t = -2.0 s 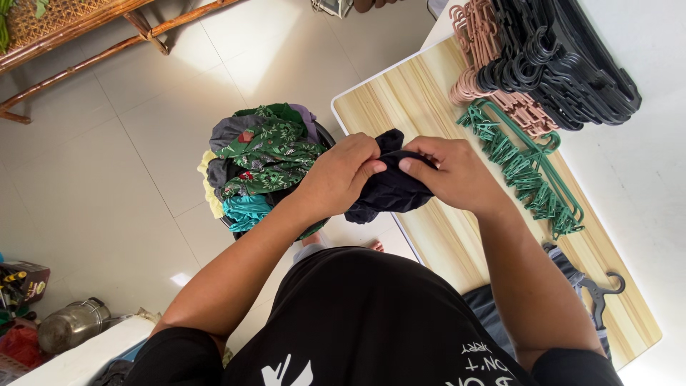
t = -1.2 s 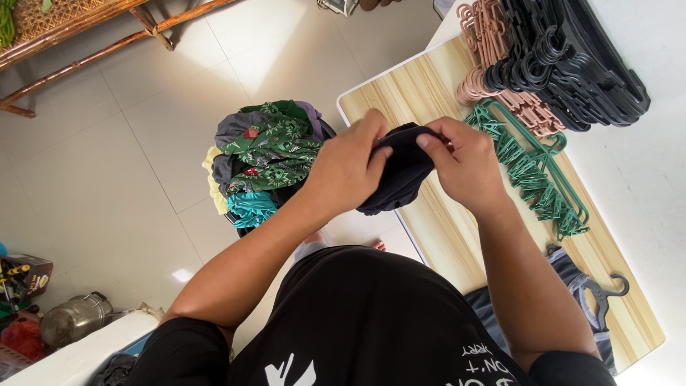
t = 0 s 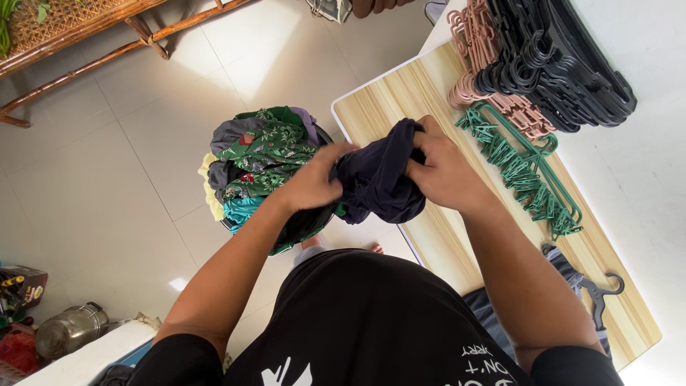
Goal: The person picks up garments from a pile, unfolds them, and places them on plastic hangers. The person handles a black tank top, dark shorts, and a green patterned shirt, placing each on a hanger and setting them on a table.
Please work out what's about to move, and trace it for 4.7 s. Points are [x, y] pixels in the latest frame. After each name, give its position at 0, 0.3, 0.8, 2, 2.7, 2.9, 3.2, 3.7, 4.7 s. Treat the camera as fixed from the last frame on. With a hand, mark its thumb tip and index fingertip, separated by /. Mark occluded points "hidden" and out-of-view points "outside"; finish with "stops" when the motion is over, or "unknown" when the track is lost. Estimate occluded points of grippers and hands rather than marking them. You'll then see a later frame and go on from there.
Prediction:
dark navy shorts: [382, 177] [386, 159] [398, 179] [381, 174] [373, 164] [375, 178] [384, 185] [392, 162] [391, 151]
left hand: [340, 177]/[353, 143] [318, 170]/[321, 157] [410, 155]/[394, 133] [367, 163]/[373, 147] [372, 130]/[368, 117] [387, 155]/[384, 146] [389, 180]/[390, 174] [389, 168]/[365, 149] [390, 162]/[372, 158]
right hand: [398, 162]/[390, 146] [457, 120]/[440, 110] [424, 124]/[417, 132] [404, 154]/[421, 154] [407, 153]/[408, 147] [410, 156]/[411, 145] [415, 135]/[425, 113] [426, 127]/[427, 121] [394, 156]/[401, 147]

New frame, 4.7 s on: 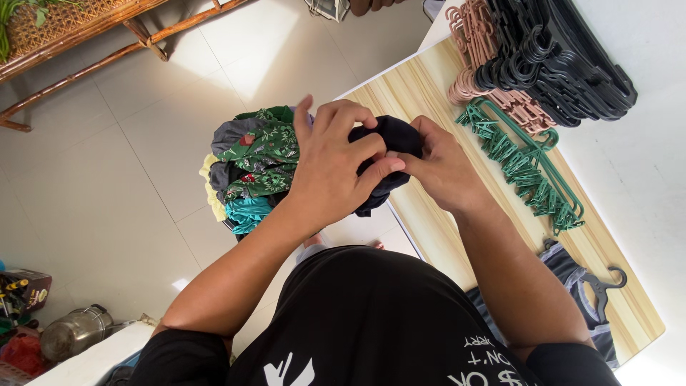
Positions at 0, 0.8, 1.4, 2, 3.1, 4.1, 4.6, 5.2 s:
dark navy shorts: [390, 152] [390, 172] [375, 175] [380, 167] [374, 165] [372, 166] [384, 163] [383, 148]
left hand: [388, 164]/[371, 160] [376, 172]/[375, 164] [359, 185]/[359, 172] [369, 172]/[362, 166] [371, 155]/[367, 154] [336, 136]/[352, 132] [380, 158]/[355, 135] [370, 85]/[377, 94]
right hand: [393, 158]/[400, 148] [402, 153]/[416, 118] [380, 173]/[394, 127] [392, 167]/[400, 132] [411, 161]/[418, 151] [389, 178]/[398, 149] [421, 150]/[427, 142] [416, 126]/[421, 107]

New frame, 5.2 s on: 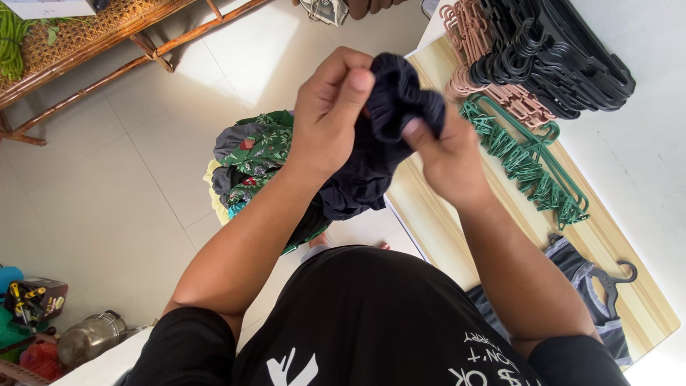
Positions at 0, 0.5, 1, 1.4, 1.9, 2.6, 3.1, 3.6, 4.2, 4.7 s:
dark navy shorts: [375, 142] [468, 188] [335, 160] [340, 160] [341, 168] [346, 147] [343, 144] [342, 145] [328, 153] [369, 153]
left hand: [358, 79]/[366, 89] [345, 178]/[333, 154] [285, 110]/[300, 96] [325, 135]/[330, 113] [303, 109]/[303, 100] [367, 138]/[371, 130] [366, 126]/[368, 121] [375, 113]/[376, 111] [377, 112]/[371, 111] [400, 155]/[396, 144]
right hand: [407, 118]/[411, 99] [642, 101]/[628, 139] [424, 173]/[418, 172] [362, 162]/[366, 134] [388, 167]/[372, 150] [335, 200]/[338, 173] [336, 207]/[336, 188] [331, 213]/[334, 202] [339, 217]/[328, 212] [406, 91]/[409, 110]

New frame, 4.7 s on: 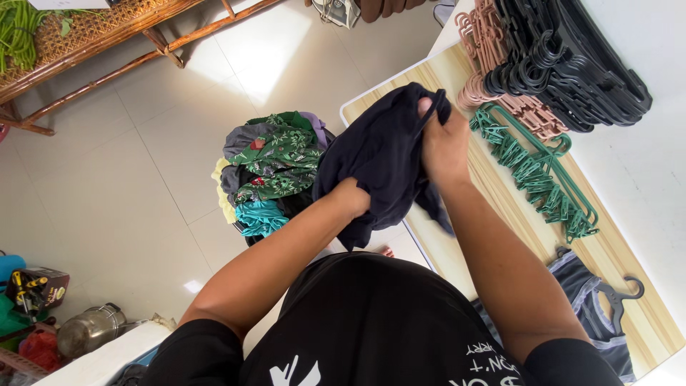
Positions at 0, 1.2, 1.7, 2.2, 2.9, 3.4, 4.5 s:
dark navy shorts: [381, 159] [400, 163] [402, 178] [392, 163] [401, 156] [385, 160] [379, 160]
left hand: [412, 163]/[408, 151] [395, 165]/[381, 127] [373, 139]/[372, 132] [376, 134]/[370, 121] [388, 157]/[383, 145] [372, 124]/[373, 128] [373, 177]/[381, 169]
right hand: [421, 98]/[422, 117] [442, 141]/[427, 132] [451, 154]/[435, 142] [424, 155]/[417, 130] [439, 136]/[407, 130] [392, 169]/[417, 138] [383, 146]/[402, 141]

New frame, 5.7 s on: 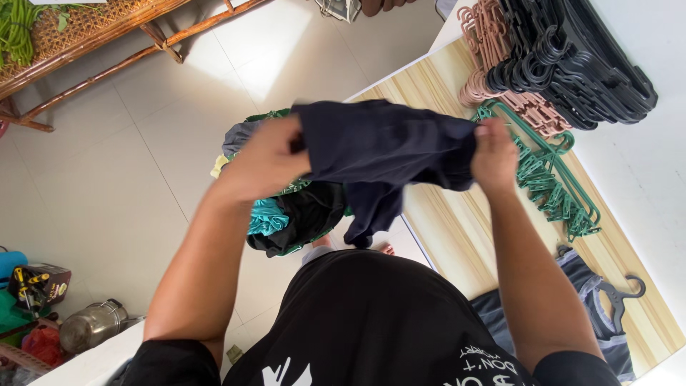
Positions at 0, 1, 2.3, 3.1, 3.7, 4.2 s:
dark navy shorts: [381, 150] [404, 179] [389, 184] [392, 175] [410, 155] [397, 136]
left hand: [317, 158]/[328, 130] [380, 172]/[378, 157] [393, 169]/[387, 177] [369, 160]/[363, 163] [323, 127]/[307, 113] [290, 67]/[273, 73]
right hand: [481, 129]/[481, 128] [419, 150]/[421, 135] [396, 164]/[408, 127] [412, 163]/[417, 150] [456, 130]/[471, 121] [449, 140]/[471, 113]

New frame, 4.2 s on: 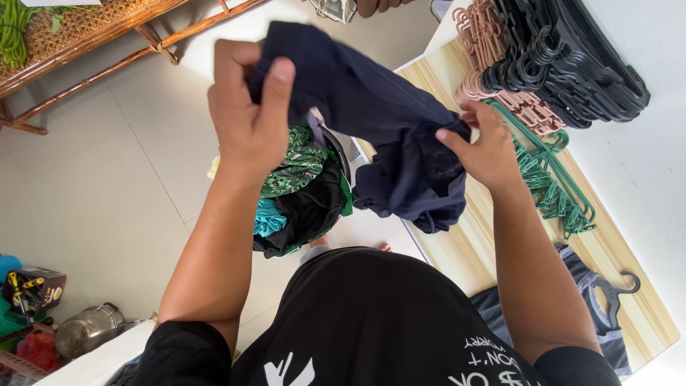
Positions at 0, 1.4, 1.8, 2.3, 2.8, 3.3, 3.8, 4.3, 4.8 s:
dark navy shorts: [394, 134] [358, 146] [412, 144] [384, 203] [347, 155] [344, 158] [373, 145] [387, 151] [415, 163]
left hand: [287, 65]/[269, 72] [350, 139]/[339, 118] [383, 160]/[382, 122] [403, 140]/[400, 139] [339, 112]/[329, 93] [301, 95]/[269, 75] [322, 142]/[302, 135] [335, 124]/[329, 104] [362, 111]/[352, 111]
right hand: [446, 138]/[467, 110] [404, 133]/[407, 82] [486, 123]/[488, 119] [358, 192]/[366, 177] [395, 160]/[392, 131] [425, 188]/[384, 152] [462, 112]/[476, 112] [473, 105]/[486, 78] [534, 151]/[524, 125]

